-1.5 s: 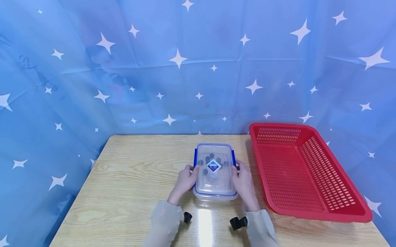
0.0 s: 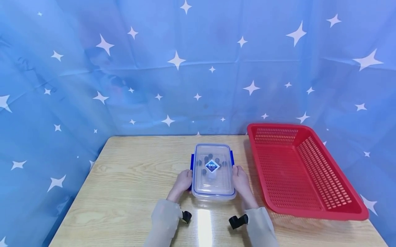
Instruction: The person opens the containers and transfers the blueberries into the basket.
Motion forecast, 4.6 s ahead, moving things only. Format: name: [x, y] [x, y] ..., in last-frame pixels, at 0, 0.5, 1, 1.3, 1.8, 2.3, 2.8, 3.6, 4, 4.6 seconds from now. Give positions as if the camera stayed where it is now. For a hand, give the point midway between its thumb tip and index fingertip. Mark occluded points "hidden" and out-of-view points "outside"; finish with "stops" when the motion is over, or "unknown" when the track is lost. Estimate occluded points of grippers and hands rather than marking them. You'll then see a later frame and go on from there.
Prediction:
clear plastic lid with blue rim: [213, 170] [212, 170] [213, 170] [213, 171] [213, 171] [213, 169] [203, 168] [173, 172] [154, 180] [147, 193]
left hand: [198, 174] [198, 174] [198, 174] [197, 170] [201, 171] [201, 170] [190, 168] [159, 174] [140, 183] [133, 195]
right hand: [239, 168] [239, 168] [240, 176] [240, 172] [237, 171] [237, 169] [228, 170] [197, 177] [179, 186] [170, 198]

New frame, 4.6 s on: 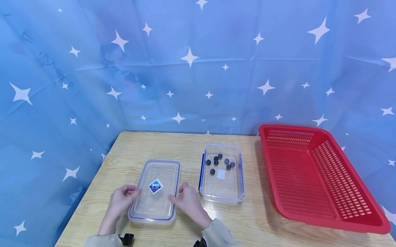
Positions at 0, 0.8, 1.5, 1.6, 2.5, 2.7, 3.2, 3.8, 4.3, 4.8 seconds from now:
left hand: [142, 191] [144, 197] [157, 180] [162, 178] [207, 169] stops
right hand: [178, 196] [179, 200] [189, 182] [195, 177] [220, 165] [221, 162] [217, 157] [216, 167] [217, 168] [216, 173]

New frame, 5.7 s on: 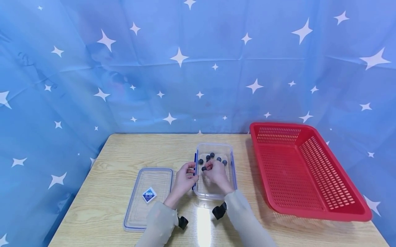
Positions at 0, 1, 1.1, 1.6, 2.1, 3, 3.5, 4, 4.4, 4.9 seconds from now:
dark blueberry: [204, 169] [221, 156] [224, 154] [240, 150] [262, 145] [280, 142] [283, 141] [263, 154] stops
right hand: [210, 171] [227, 157] [230, 156] [246, 151] [266, 146] [285, 143] [288, 142] [290, 139] [277, 134] [262, 132]

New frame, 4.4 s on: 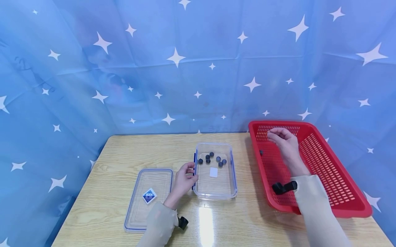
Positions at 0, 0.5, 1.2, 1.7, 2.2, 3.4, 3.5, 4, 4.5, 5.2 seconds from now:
right hand: [275, 132] [260, 131] [236, 135] [219, 142] [209, 150] [204, 157] [204, 157] [205, 162] [205, 164] [205, 154]

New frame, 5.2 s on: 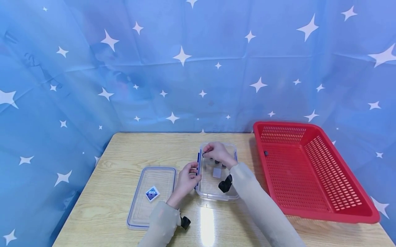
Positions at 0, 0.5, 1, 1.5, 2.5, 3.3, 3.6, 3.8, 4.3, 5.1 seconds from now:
dark blueberry: [204, 155] [208, 147] [219, 140] [238, 135] [284, 136] [301, 143] [274, 177] stops
right hand: [209, 154] [213, 146] [226, 139] [245, 134] [289, 137] [308, 143] [307, 143] [302, 142] [278, 140] [241, 145]

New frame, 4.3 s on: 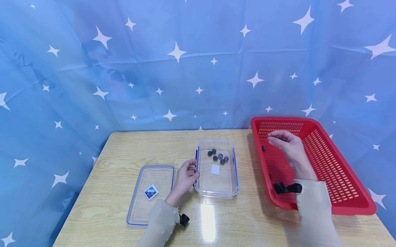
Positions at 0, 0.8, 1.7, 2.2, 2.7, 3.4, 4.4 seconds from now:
right hand: [275, 135] [239, 142] [222, 154] [219, 154] [218, 156] [218, 158] [220, 165]

